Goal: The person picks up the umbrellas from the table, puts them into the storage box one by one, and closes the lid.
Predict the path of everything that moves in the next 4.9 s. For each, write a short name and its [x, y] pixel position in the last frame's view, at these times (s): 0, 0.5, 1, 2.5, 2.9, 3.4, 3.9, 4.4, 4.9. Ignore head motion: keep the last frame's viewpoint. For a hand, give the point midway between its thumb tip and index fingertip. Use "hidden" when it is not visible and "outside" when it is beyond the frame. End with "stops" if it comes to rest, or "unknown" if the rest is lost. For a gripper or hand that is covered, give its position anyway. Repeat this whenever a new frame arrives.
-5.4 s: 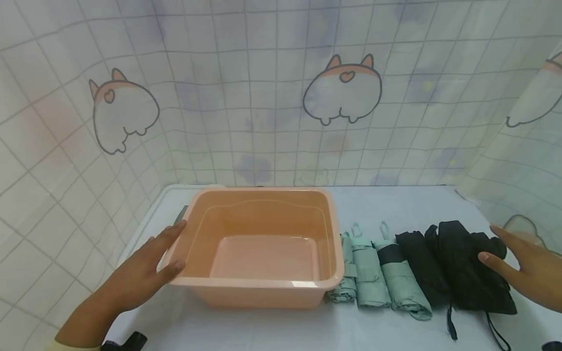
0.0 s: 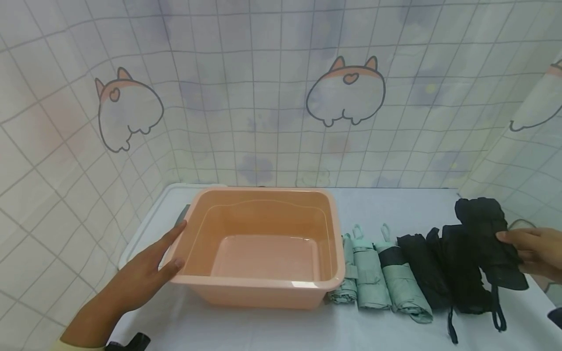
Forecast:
black folded umbrella: hidden [476, 236] [462, 232] [428, 226] [417, 225] [403, 223] [393, 223] [382, 223] [370, 223]

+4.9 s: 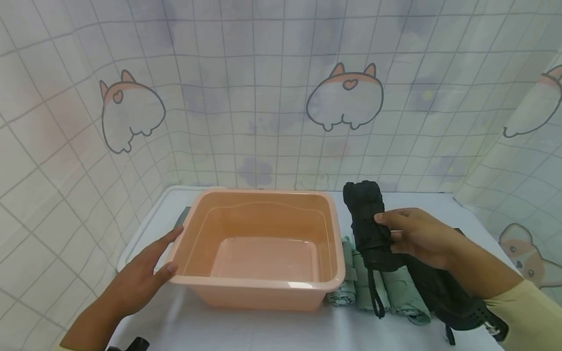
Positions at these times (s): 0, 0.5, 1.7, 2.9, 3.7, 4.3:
black folded umbrella: [369, 225] [358, 226] [343, 225] [291, 256] stops
right hand: [367, 218] [357, 218] [347, 216] [373, 221] [412, 227] [446, 233]

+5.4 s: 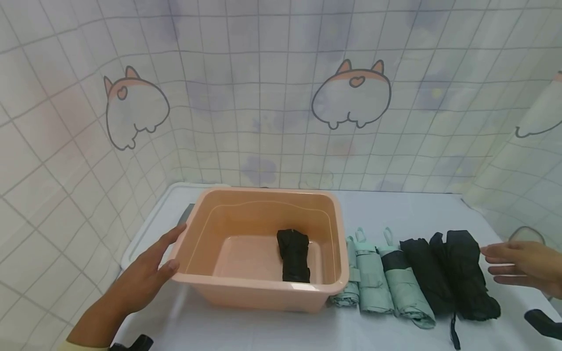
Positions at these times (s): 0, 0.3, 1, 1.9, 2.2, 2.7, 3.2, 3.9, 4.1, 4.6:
loosely folded black umbrella: [467, 275] [467, 275] [467, 275] [467, 275] [469, 276] [471, 277] [472, 278] [476, 266] [477, 263] [476, 255]
right hand: [472, 248] [472, 254] [462, 264] [461, 264] [461, 265] [459, 265] [458, 264] [470, 252] [469, 250] [463, 241]

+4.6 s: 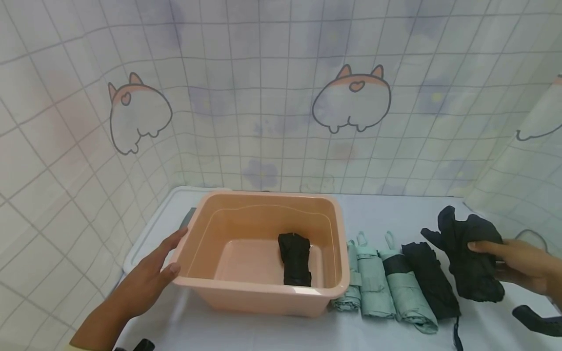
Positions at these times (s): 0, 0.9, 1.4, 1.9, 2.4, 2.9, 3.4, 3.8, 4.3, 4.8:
loosely folded black umbrella: [473, 256] [464, 243] [453, 236] [440, 230] [431, 226] [419, 222] [408, 218] [396, 217] [388, 217] [378, 217]
right hand: [465, 244] [456, 229] [444, 223] [432, 217] [422, 214] [412, 210] [400, 207] [390, 206] [381, 205] [370, 205]

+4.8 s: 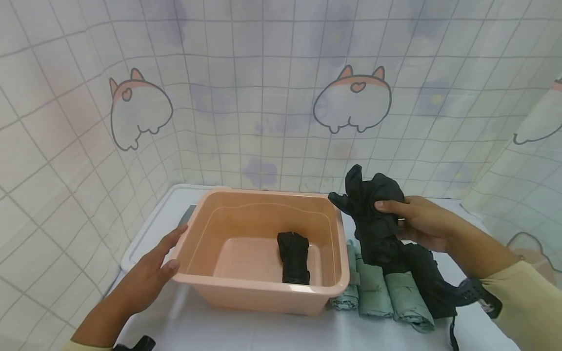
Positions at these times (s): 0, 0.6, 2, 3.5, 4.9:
loosely folded black umbrella: [377, 217] [368, 217] [336, 222] [309, 258] [309, 258]
right hand: [370, 205] [361, 206] [349, 208] [398, 230] [434, 251]

